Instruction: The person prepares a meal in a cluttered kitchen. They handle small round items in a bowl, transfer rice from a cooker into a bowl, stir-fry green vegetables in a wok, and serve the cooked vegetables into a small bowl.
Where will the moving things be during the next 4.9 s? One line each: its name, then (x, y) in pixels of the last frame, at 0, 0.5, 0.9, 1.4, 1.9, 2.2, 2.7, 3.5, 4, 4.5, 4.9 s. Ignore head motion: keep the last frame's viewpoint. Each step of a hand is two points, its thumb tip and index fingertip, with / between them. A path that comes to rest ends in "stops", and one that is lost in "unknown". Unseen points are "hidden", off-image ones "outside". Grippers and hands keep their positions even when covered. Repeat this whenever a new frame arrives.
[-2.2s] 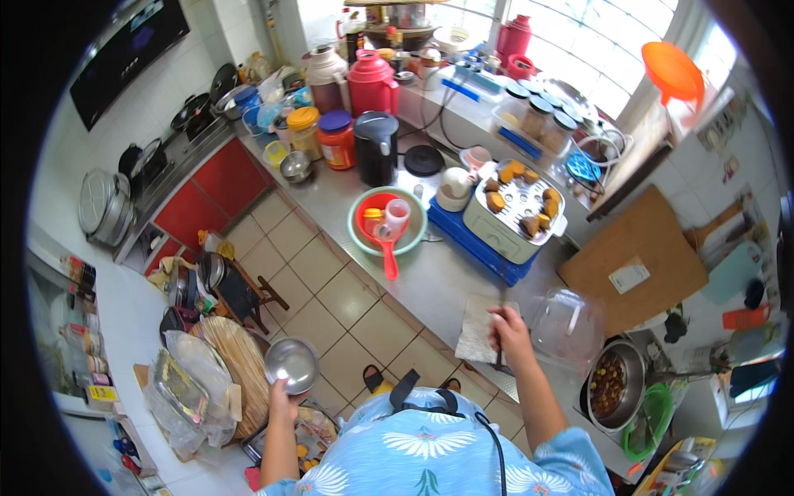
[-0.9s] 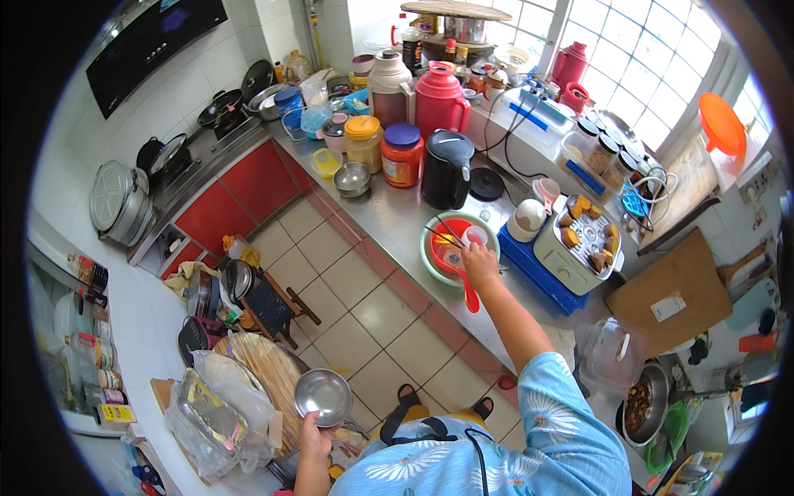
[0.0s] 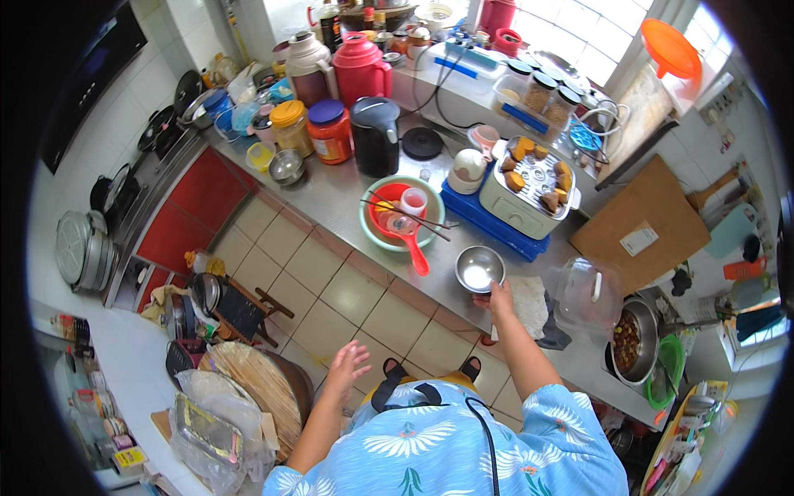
small thin dark stick: hidden hidden hidden hidden hidden hidden hidden (312, 147) (337, 136) (392, 161) (378, 159)
left hand: (352, 350)/(357, 343) (317, 397)/(326, 392) (292, 399)/(311, 394) (293, 398)/(300, 399) (256, 354)/(259, 351) (231, 323)/(233, 321) (220, 256)/(225, 255) (228, 210)/(234, 210) (258, 208)/(264, 210) (288, 221)/(294, 223) (293, 203)/(300, 205)
right hand: (492, 282)/(492, 277) (492, 279)/(490, 279) (508, 292)/(498, 305) (383, 306)/(389, 320) (304, 196)/(320, 195) (303, 179)/(316, 183) (319, 193)/(328, 195) (310, 150)/(308, 154) (334, 139)/(329, 141) (388, 164)/(383, 164) (365, 161)/(368, 161)

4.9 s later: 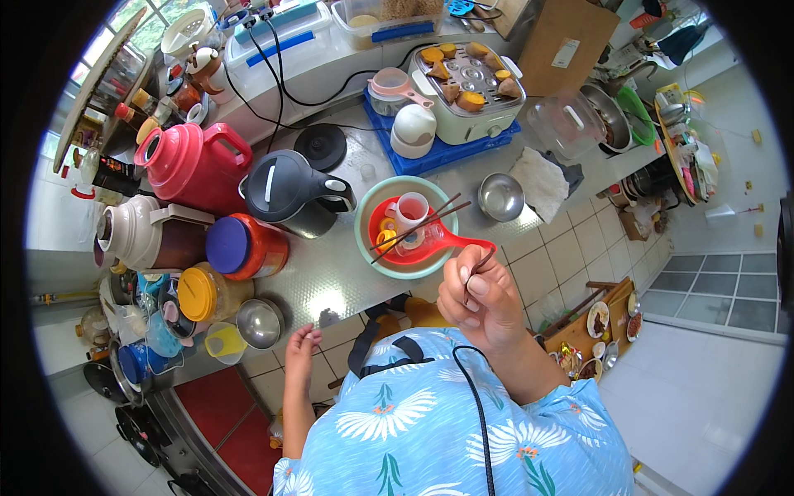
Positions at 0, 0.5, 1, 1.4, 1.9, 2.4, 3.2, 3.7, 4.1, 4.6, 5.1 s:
small thin dark stick: (480, 263) (548, 293) (679, 341) (657, 376) hidden hidden hidden hidden hidden hidden hidden
left hand: (311, 335)/(313, 327) (338, 319)/(342, 311) (462, 291)/(460, 288) (551, 247)/(545, 242) (596, 219)/(590, 217) (623, 206)/(617, 201) (609, 195)/(606, 190) (603, 195)/(599, 187) (597, 198)/(592, 191) (597, 197)/(587, 197) (601, 259)/(593, 264)
right hand: (477, 282)/(470, 276) (552, 297)/(551, 291) (677, 344)/(675, 344) (656, 374)/(653, 375) (663, 344)/(660, 345) (660, 321)/(658, 321) (589, 326)/(586, 326) (640, 280)/(635, 281) (640, 198)/(636, 202) (642, 184)/(640, 189) (639, 149)/(640, 159)

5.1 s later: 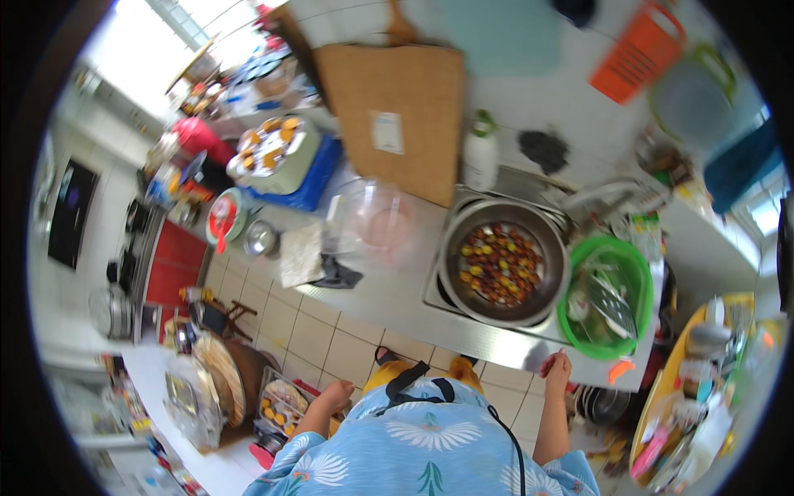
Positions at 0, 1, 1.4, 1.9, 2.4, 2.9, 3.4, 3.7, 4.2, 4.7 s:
small steel bowl: (259, 238) (259, 238) (259, 238) (271, 233) (285, 232) (252, 172) (187, 254) (196, 258) stops
left hand: (354, 387)/(352, 386) (356, 443)/(357, 443) (355, 430)/(358, 429) (291, 406)/(295, 405) (277, 386)/(278, 384) (295, 371)/(297, 373) (329, 367)/(335, 372) (323, 364)/(327, 368) (324, 368)/(328, 370) (329, 375)/(332, 379)
right hand: (564, 349)/(549, 362) (288, 315)/(302, 323) (273, 307)/(280, 306) (293, 236)/(302, 249) (306, 234)/(315, 237) (258, 172)/(268, 169) (190, 248)/(198, 251) (197, 251)/(206, 253) stops

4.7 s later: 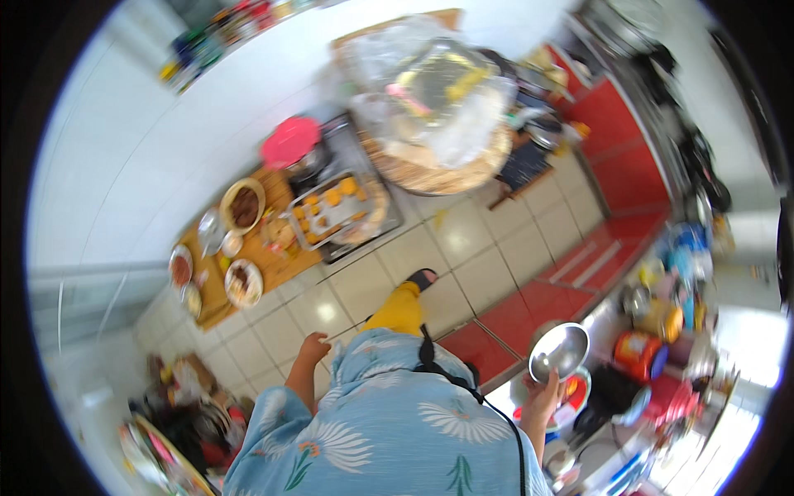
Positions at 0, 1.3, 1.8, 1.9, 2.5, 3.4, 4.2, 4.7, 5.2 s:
small steel bowl: (560, 352) (678, 239) (685, 144) (684, 141) (692, 124) (688, 120) (706, 140) (713, 151) (714, 147)
metal ladle with pink handle: hidden (705, 171) (705, 171) (705, 171) (712, 176) (708, 174) (720, 170) (716, 169) (722, 174)
left hand: (328, 346)/(326, 337) (618, 179)/(613, 181) (662, 130)/(657, 138) (661, 126)/(657, 135) (674, 116)/(670, 119) (671, 113)/(665, 113) (700, 140)/(690, 132) (709, 151)/(699, 145) (708, 142)/(701, 144)
right hand: (554, 371)/(556, 364) (659, 261)/(658, 264) (694, 183)/(694, 186) (696, 183)/(700, 186) (703, 186)/(709, 185) (707, 187)/(703, 188) (719, 186)/(716, 181) stops

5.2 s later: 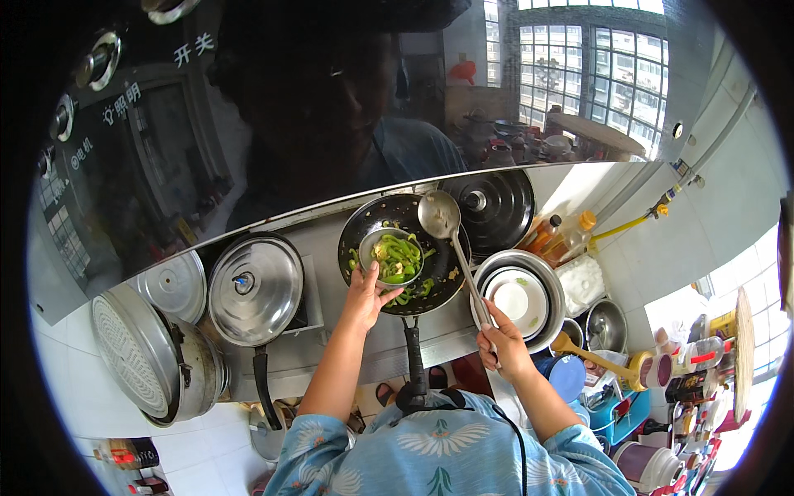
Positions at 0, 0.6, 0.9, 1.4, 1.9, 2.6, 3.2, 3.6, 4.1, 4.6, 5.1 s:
small steel bowl: (391, 257) (378, 263) (381, 265) (324, 330) (326, 356) (319, 338) (367, 273) (401, 244) (400, 252) (340, 303) (307, 343)
metal ladle with pink handle: (465, 270) (447, 285) (433, 287) (444, 249) (442, 293) (421, 303) (456, 279) (450, 291) (457, 279) (471, 275) (417, 299)
left hand: (374, 261)/(376, 260) (362, 270)/(361, 265) (362, 272)/(367, 268) (296, 344)/(320, 333) (300, 371)/(322, 358) (298, 355)/(311, 343) (351, 280)/(353, 275) (393, 254)/(382, 246) (384, 258)/(382, 253) (307, 317)/(335, 304) (282, 364)/(300, 346)
right hand: (487, 327)/(483, 302) (487, 352)/(476, 325) (476, 356)/(474, 323) (454, 287)/(458, 265) (495, 326)/(478, 304) (454, 312)/(442, 312) (494, 311)/(476, 299) (473, 345)/(467, 320) (486, 342)/(484, 310) (500, 310)/(492, 288) (450, 312)/(437, 307)

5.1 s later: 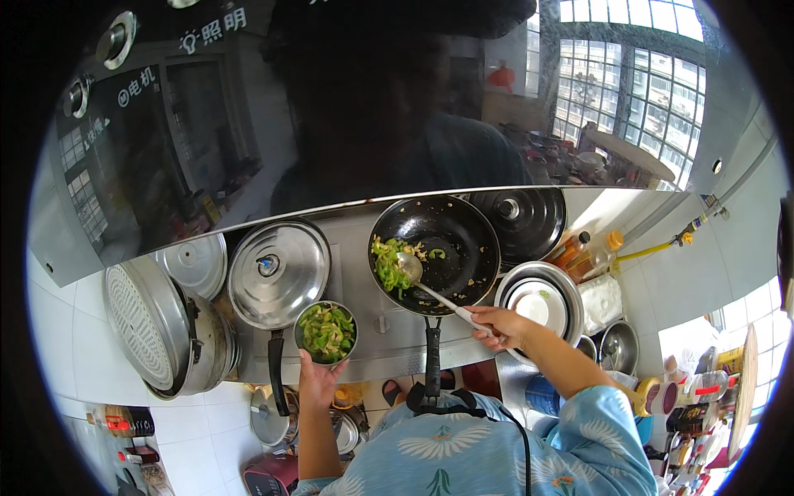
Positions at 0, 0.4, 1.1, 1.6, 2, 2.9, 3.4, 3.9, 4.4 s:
small steel bowl: (326, 332) (339, 308) (433, 249) (431, 251) (430, 248) (420, 243) (367, 263) (325, 322) hidden
metal ladle with pink handle: (443, 300) (447, 307) (485, 295) (491, 288) (490, 285) (483, 286) (481, 275) (432, 286) (468, 270)
left hand: (299, 350)/(319, 335) (313, 324)/(327, 312) (416, 256)/(413, 249) (405, 255)/(417, 250) (405, 253)/(417, 248) (399, 254)/(409, 246) (338, 280)/(362, 266) (296, 345)/(318, 326) unknown
right hand: (474, 317)/(461, 311) (477, 328)/(462, 318) (511, 353)/(505, 324) (518, 356)/(519, 323) (519, 355)/(519, 325) (507, 357)/(506, 325) (499, 319)/(498, 299) (464, 331)/(454, 308) (487, 303)/(483, 285)

